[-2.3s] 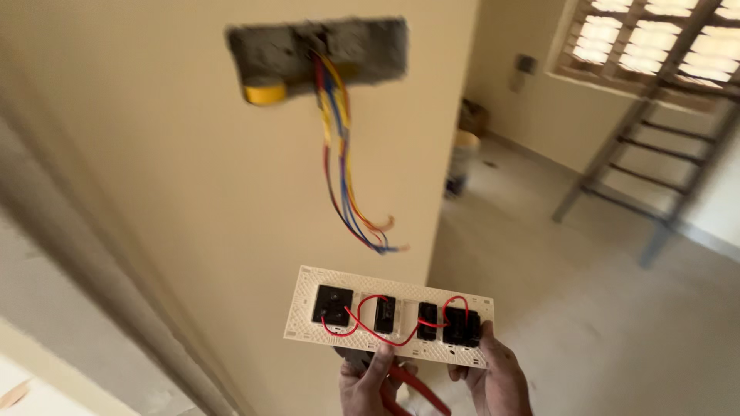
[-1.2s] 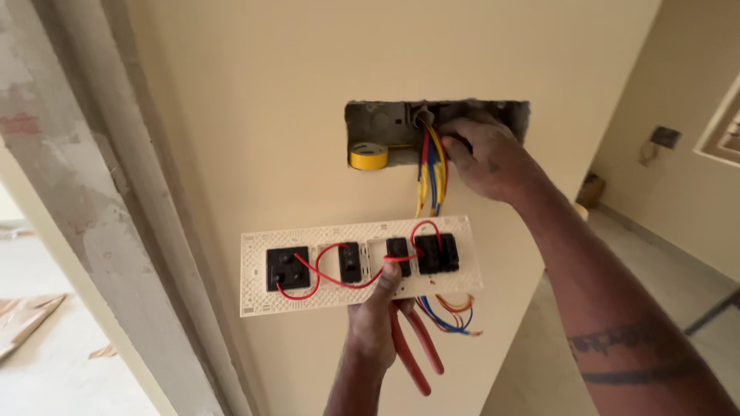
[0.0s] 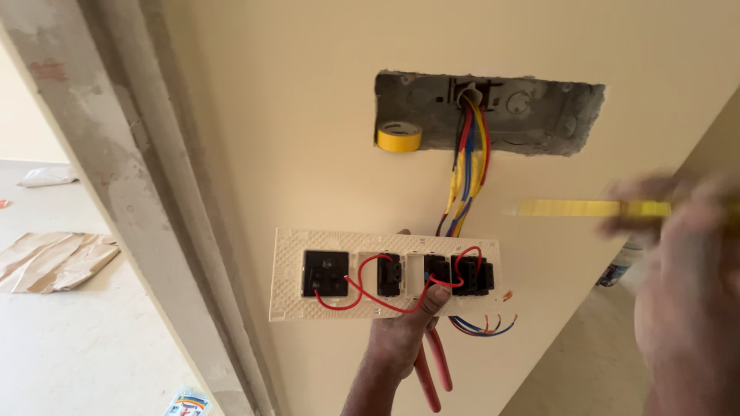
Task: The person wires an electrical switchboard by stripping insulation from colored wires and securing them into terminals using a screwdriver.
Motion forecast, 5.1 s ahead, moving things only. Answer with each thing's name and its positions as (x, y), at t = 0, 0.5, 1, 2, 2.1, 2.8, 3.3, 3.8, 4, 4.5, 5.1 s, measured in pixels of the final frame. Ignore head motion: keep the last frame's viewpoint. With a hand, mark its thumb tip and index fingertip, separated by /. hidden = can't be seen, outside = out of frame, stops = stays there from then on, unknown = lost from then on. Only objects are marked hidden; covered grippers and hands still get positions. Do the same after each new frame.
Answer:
white switchboard plate: (387, 276) (400, 283) (400, 287) (390, 278) (390, 281) (383, 292) (378, 285) (379, 292) (385, 293) (382, 287) (382, 285)
red-handled pliers: (429, 358) (449, 372) (446, 375) (436, 372) (434, 374) (429, 384) (417, 377) (429, 385) stops
yellow screwdriver: (607, 208) (590, 305) (581, 309) (517, 285) (517, 290) (516, 309) (499, 306) (496, 293) (496, 294) (488, 287) (503, 289)
short red jumper wire: (391, 306) (403, 309) (404, 314) (395, 305) (404, 310) (392, 318) (395, 316) (393, 316) (397, 319) (385, 313) (384, 311)
left hand: (447, 287)/(437, 296) (466, 303)/(454, 299) (463, 309)/(453, 316) (452, 310)/(441, 310) (454, 313)/(441, 316) (445, 321)/(434, 323) (441, 318)/(430, 325) (442, 321)/(431, 316) (444, 322)/(435, 317) (439, 317)/(428, 308) (440, 315)/(428, 306)
right hand: (676, 204)/(670, 203) (586, 297)/(645, 280) (586, 303)/(632, 293) (517, 292)/(531, 290) (500, 306)/(497, 290) (496, 315)/(502, 294) (509, 309)/(505, 311) (511, 290)/(532, 292) (506, 287)/(528, 289) (506, 279)/(525, 279) (478, 303)/(477, 281)

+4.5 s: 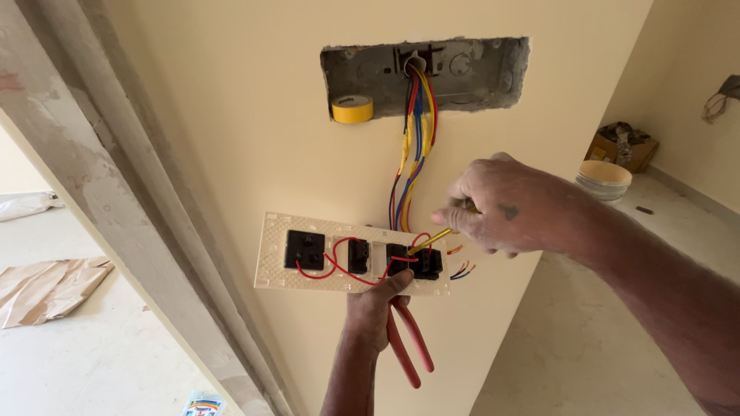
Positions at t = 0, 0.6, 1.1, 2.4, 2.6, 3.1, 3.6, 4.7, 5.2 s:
white switchboard plate: (353, 255) (352, 253) (353, 251) (349, 270) (352, 275) (361, 271) (360, 279) (341, 297) (360, 317)
red-handled pliers: (406, 335) (404, 335) (404, 337) (419, 354) (428, 363) (428, 357) (418, 356) (399, 370) (385, 381)
yellow screwdriver: (442, 233) (448, 226) (454, 237) (405, 241) (386, 274) (437, 258) (545, 212) (386, 268) (433, 247)
short red jumper wire: (358, 278) (357, 277) (359, 276) (359, 266) (353, 274) (371, 224) (435, 197) (338, 395) hidden
left hand: (408, 274)/(397, 268) (408, 272)/(397, 267) (408, 276)/(396, 269) (396, 280)/(408, 280) (405, 285)/(410, 276) (420, 278)/(419, 287) (397, 270)/(396, 271) (373, 288)/(376, 282) (373, 305)/(382, 321)
right hand: (455, 222)/(474, 222) (427, 241)/(427, 226) (461, 250)/(472, 227) (402, 257)/(411, 267) (396, 282)/(393, 274) (410, 243)/(408, 260) (468, 227)/(454, 238) (382, 289)/(385, 277) (406, 251)/(409, 257)

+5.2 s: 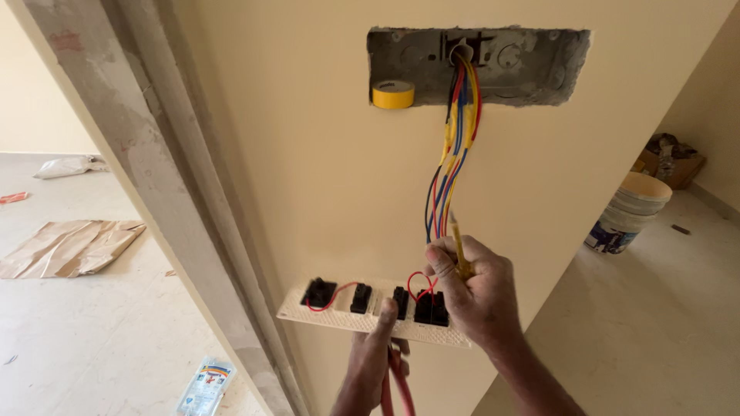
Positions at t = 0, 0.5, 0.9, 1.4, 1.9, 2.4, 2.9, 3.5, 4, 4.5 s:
white switchboard plate: (376, 310) (412, 328) (420, 342) (396, 349) (420, 381) (430, 356) (427, 368) (427, 372) (424, 388) (416, 400)
red-handled pliers: (394, 377) (390, 365) (378, 329) (378, 327) (399, 325) (388, 333) (387, 326) (399, 316) (408, 339) (409, 346)
yellow screwdriver: (459, 248) (462, 244) (434, 264) (496, 243) (474, 275) (510, 238) (491, 223) (491, 316) (440, 354) (506, 363)
long blue wire: (453, 176) (453, 176) (453, 176) (453, 176) (453, 176) (453, 189) (468, 177) (462, 197) (438, 226) (426, 247)
left hand: (390, 300)/(398, 316) (414, 372)/(402, 379) (412, 275)/(410, 292) (410, 301)/(413, 313) (432, 314)/(430, 323) (426, 300)/(427, 312) (422, 307)/(423, 317) (428, 316)/(426, 325) (431, 335)/(435, 330) (422, 350)/(428, 336)
right hand: (431, 249)/(432, 256) (428, 257)/(426, 260) (401, 272)/(403, 273) (455, 248)/(447, 259) (442, 291)/(438, 293) (473, 252)/(472, 252) (463, 243)/(457, 246) (473, 318)/(459, 289) (438, 368)/(426, 357) (482, 370)/(483, 368)

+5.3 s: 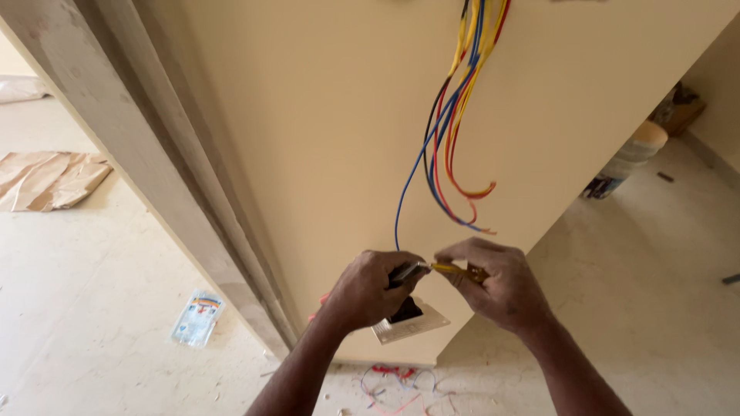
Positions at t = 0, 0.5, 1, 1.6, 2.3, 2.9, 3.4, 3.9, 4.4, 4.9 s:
white switchboard plate: (409, 319) (397, 325) (413, 336) (416, 328) (415, 334) (418, 342) (418, 343) (411, 342) (406, 330) (402, 282)
red-handled pliers: (400, 275) (398, 283) (394, 295) (393, 297) (391, 300) (394, 306) (392, 301) (386, 293) (371, 278) (394, 311)
yellow screwdriver: (457, 270) (441, 291) (471, 274) (471, 309) (465, 311) (466, 280) (445, 352) (439, 326) (468, 301) (411, 340)
long blue wire: (410, 179) (411, 186) (419, 194) (426, 197) (421, 195) (424, 196) (420, 195) (421, 183) (403, 179) (397, 149)
left hand: (419, 277)/(420, 269) (409, 297)/(420, 278) (416, 289)/(417, 286) (414, 295)/(411, 296) (409, 296)/(407, 295) (412, 301)/(410, 301) (416, 297)/(413, 300) (408, 295)/(407, 294) (390, 273)/(395, 276) (388, 240)/(396, 247)
right hand: (442, 269)/(442, 257) (439, 284)/(438, 275) (443, 288)/(435, 290) (452, 300)/(443, 278) (440, 306)/(438, 292) (437, 298)/(432, 308) (432, 309)/(438, 303) (431, 309)/(440, 280) (434, 315)/(446, 307) (381, 362)/(386, 320)

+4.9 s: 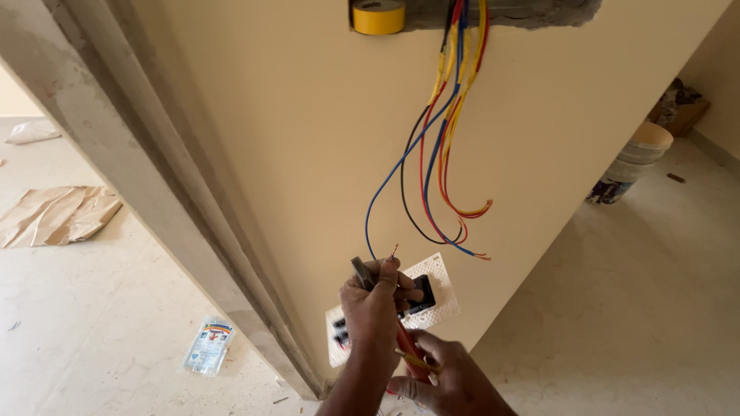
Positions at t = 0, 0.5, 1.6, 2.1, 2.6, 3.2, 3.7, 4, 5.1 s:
white switchboard plate: (407, 303) (410, 284) (417, 329) (423, 342) (413, 364) (427, 366) (416, 353) (399, 350) (382, 332)
red-handled pliers: (400, 333) (515, 295) (527, 0) (537, 15) stops
yellow screwdriver: (419, 363) hidden (538, 2) (524, 163) (443, 337) (471, 293) (454, 312) (455, 312) (500, 302)
long blue wire: (393, 173) (395, 156) (363, 159) (372, 163) (402, 167) (412, 177) (413, 179) (412, 191) (406, 180)
left hand: (390, 262)/(399, 268) (396, 263)/(407, 260) (409, 280)/(419, 278) (414, 284)/(423, 288) (418, 304)/(426, 310) (410, 313)/(417, 313) (398, 303)/(399, 291) (357, 333)/(395, 334) (389, 339)/(395, 307)
right hand: (388, 387)/(393, 342) (504, 328)/(501, 304) (515, 79)/outside (493, 161)/(506, 134) (457, 311)/(443, 289) (441, 311)/(440, 333) (434, 308)/(434, 308) (430, 318)/(427, 323) (518, 340)/(506, 300)

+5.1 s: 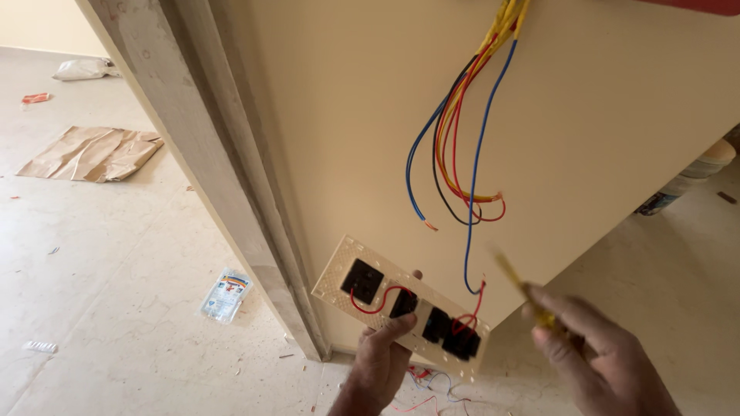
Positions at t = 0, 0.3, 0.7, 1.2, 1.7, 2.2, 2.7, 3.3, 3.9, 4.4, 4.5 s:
white switchboard plate: (401, 309) (391, 299) (390, 295) (370, 280) (374, 281) (374, 275) (362, 261) (370, 244) (382, 249) (368, 267) (369, 265)
yellow screwdriver: (530, 296) (513, 352) (516, 342) (487, 329) (486, 339) (487, 329) (476, 323) (479, 300) (497, 294) (489, 295) (491, 295)
left hand: (408, 316)/(416, 286) (416, 327)/(413, 283) (423, 328)/(421, 290) (395, 316)/(397, 288) (396, 319)/(398, 268) (389, 314)/(402, 259) (380, 296)/(392, 247) (383, 280)/(400, 233) (398, 281)/(407, 233) (391, 294)/(393, 245) (391, 294)/(394, 245)
right hand: (544, 336)/(535, 295) (518, 364)/(518, 349) (519, 352)/(520, 344) (489, 346)/(485, 329) (484, 349)/(484, 341) (497, 325)/(500, 321) (487, 326)/(483, 322) (475, 303)/(476, 294) (503, 298)/(500, 294) (495, 292)/(490, 287) (494, 296)/(500, 299)

